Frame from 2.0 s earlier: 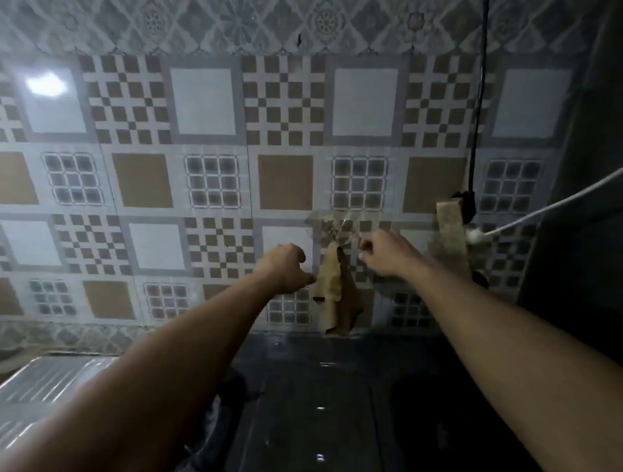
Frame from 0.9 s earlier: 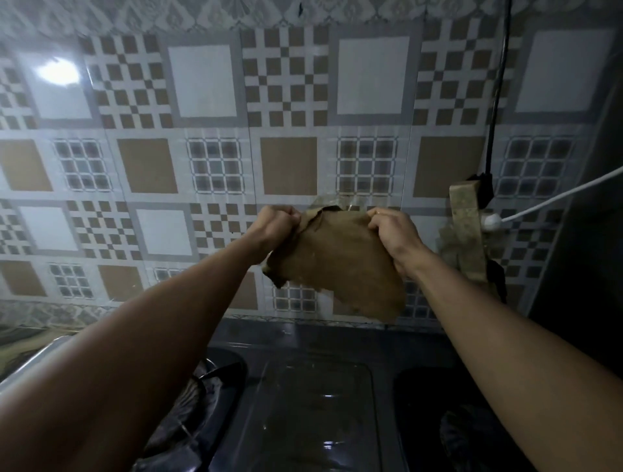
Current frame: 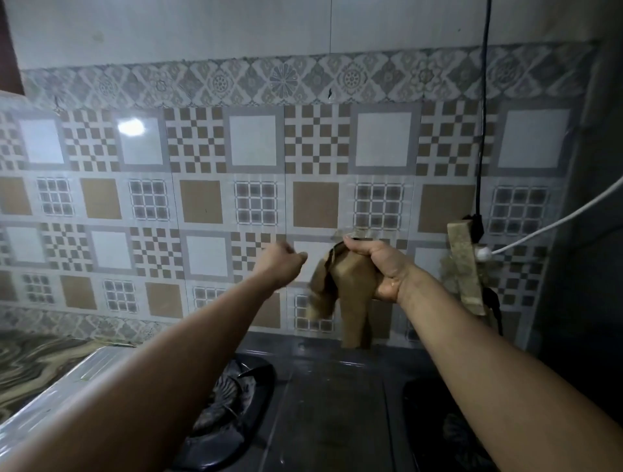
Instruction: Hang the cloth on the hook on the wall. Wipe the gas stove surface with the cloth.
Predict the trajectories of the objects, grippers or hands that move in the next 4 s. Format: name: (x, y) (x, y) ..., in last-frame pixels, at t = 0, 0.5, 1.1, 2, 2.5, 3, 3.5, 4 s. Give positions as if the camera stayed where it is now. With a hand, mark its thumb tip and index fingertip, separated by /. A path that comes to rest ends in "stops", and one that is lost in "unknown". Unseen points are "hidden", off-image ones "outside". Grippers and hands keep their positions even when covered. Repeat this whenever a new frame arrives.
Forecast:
brown cleaning cloth: (348, 287) (340, 303) (329, 306) (334, 301) (323, 301) (325, 319) (350, 318) (326, 356)
left hand: (306, 252)/(300, 264) (318, 299)/(331, 307) (290, 273)/(301, 285) (292, 272)/(283, 253) (281, 265)/(278, 265) (323, 271)/(323, 282) (346, 281)/(345, 291) (219, 347)/(198, 338)
right hand: (337, 243)/(332, 253) (372, 250)/(361, 267) (363, 254)/(352, 269) (392, 243)/(382, 243) (368, 262)/(368, 264) (344, 268)/(331, 280) (366, 289)/(337, 305) (311, 355)/(328, 335)

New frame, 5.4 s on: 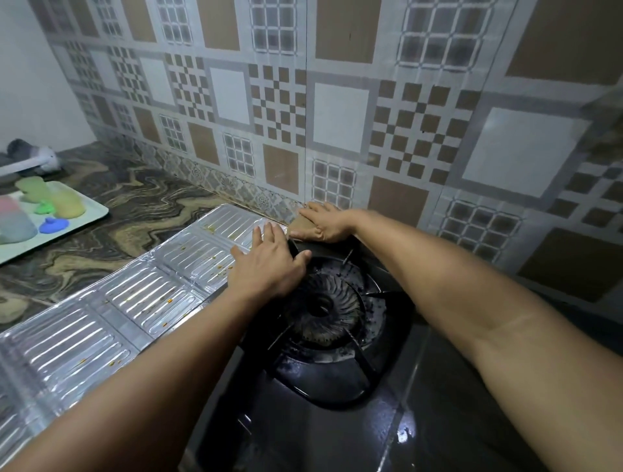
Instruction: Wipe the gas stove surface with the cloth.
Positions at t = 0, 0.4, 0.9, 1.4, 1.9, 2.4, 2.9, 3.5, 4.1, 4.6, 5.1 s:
brown cleaning cloth: (306, 227) (372, 238) (449, 322) (461, 327) (498, 319) (563, 324) (437, 430) (277, 462) (197, 355) (188, 324) (244, 268)
left hand: (308, 247)/(275, 218) (306, 245)/(276, 222) (308, 249)/(284, 221) (385, 298)/(376, 282) (386, 304)/(376, 272) (412, 290)/(405, 267) (411, 280)/(395, 254) (202, 269)/(203, 281) (123, 329)/(150, 351) (113, 341)/(139, 346) (168, 308)/(183, 312)
right hand: (296, 238)/(301, 207) (357, 248)/(368, 219) (425, 356)/(425, 306) (417, 351)/(417, 298) (437, 315)/(467, 286) (493, 309)/(513, 283) (366, 465)/(382, 378) outside/(252, 409) (133, 396)/(173, 327) (134, 354)/(151, 329) (211, 275)/(236, 272)

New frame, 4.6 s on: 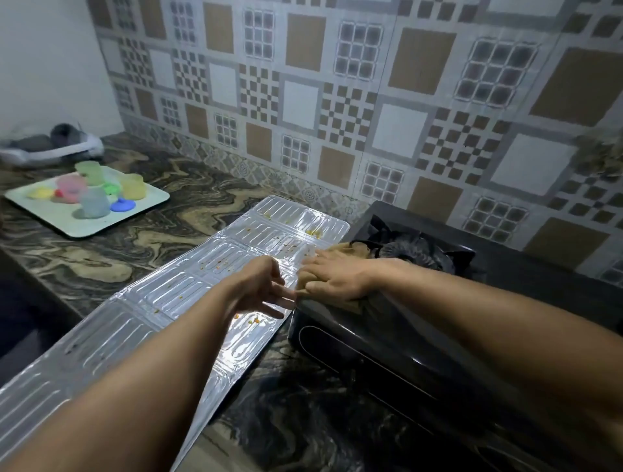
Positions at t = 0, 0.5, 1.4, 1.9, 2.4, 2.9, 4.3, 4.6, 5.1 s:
brown cleaning cloth: (334, 268) (347, 237) (365, 209) (454, 235) (487, 282) (492, 273) outside outside outside
left hand: (277, 280)/(289, 286) (301, 262)/(303, 268) (356, 217)/(351, 212) (383, 226)/(378, 219) (389, 225)/(377, 223) (461, 254)/(448, 244) outside outside outside
right hand: (304, 285)/(296, 275) (326, 241)/(336, 241) (370, 211)/(353, 207) (457, 238)/(438, 226) (511, 306)/(472, 274) (488, 285)/(482, 263) outside outside outside

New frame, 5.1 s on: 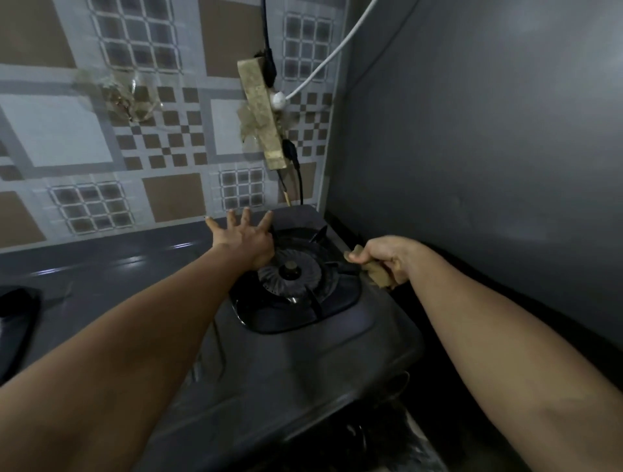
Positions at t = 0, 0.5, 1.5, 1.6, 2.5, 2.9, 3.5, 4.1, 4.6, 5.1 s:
brown cleaning cloth: (376, 270) (378, 310) (341, 345) (342, 343) (182, 257) (114, 306) (151, 310) (227, 350) outside (251, 404)
left hand: (271, 233)/(268, 209) (264, 286)/(254, 277) (252, 301)/(253, 292) (238, 300)/(245, 291) (18, 311)/(23, 285) (16, 307)/(19, 276) (12, 309)/(20, 281) (4, 313)/(9, 277) (26, 316)/(45, 307) (128, 363)/(139, 367)
right hand: (354, 265)/(355, 268) (351, 332)/(364, 297) (314, 379)/(322, 332) (310, 375)/(324, 329) (144, 279)/(170, 250) (82, 349)/(85, 308) (109, 343)/(124, 300) (190, 391)/(203, 338) outside outside/(231, 388)

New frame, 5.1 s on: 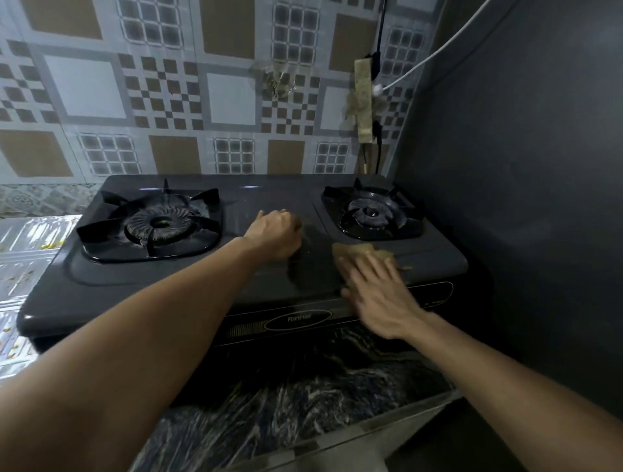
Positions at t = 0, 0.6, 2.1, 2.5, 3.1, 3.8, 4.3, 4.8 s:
brown cleaning cloth: (362, 261) (445, 240) (453, 286) (472, 267) (423, 273) (257, 293) (54, 317) (143, 299)
left hand: (296, 227)/(295, 235) (323, 244)/(318, 244) (462, 247)/(467, 246) (471, 259)/(482, 262) (253, 302)/(256, 288) (154, 306)/(151, 278) outside (49, 311)/(39, 284)
right hand: (346, 288)/(345, 258) (445, 247)/(440, 236) (488, 265)/(481, 269) (516, 245)/(470, 240) (448, 282)/(409, 244) (242, 319)/(236, 260) (24, 349)/(21, 284) (133, 330)/(123, 273)

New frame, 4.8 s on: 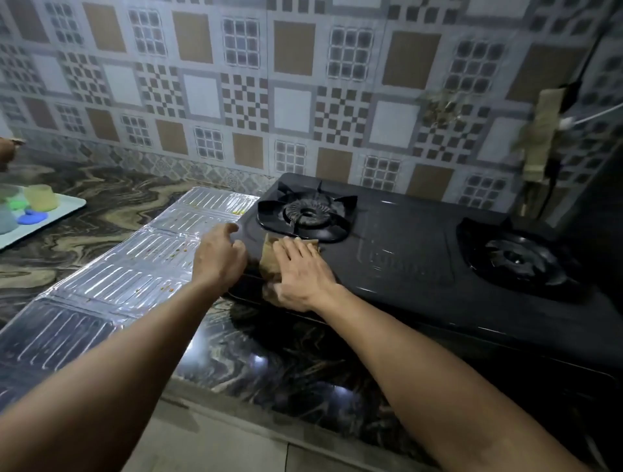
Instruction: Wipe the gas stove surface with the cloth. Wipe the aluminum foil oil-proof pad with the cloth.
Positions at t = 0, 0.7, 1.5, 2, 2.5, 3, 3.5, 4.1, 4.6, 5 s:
brown cleaning cloth: (284, 261) (579, 347) (529, 405) (311, 403) (158, 314) (112, 358) (21, 431) (80, 394) (59, 378) (102, 356)
ribbed aluminum foil oil-proof pad: (156, 253) (156, 253) (156, 253) (156, 253) (153, 274) (162, 276) (168, 279) stops
left hand: (236, 245)/(236, 228) (448, 329)/(454, 294) (478, 351)/(482, 355) (307, 346)/(296, 322) outside outside/(4, 444) outside outside outside outside
right hand: (272, 279)/(278, 238) (577, 368)/(582, 311) (554, 358)/(533, 380) (306, 403)/(297, 387) (154, 304)/(154, 309) (101, 381)/(89, 357) (42, 409)/(28, 422) (42, 418)/(42, 395) (53, 350)/(49, 354) (75, 379)/(89, 334)

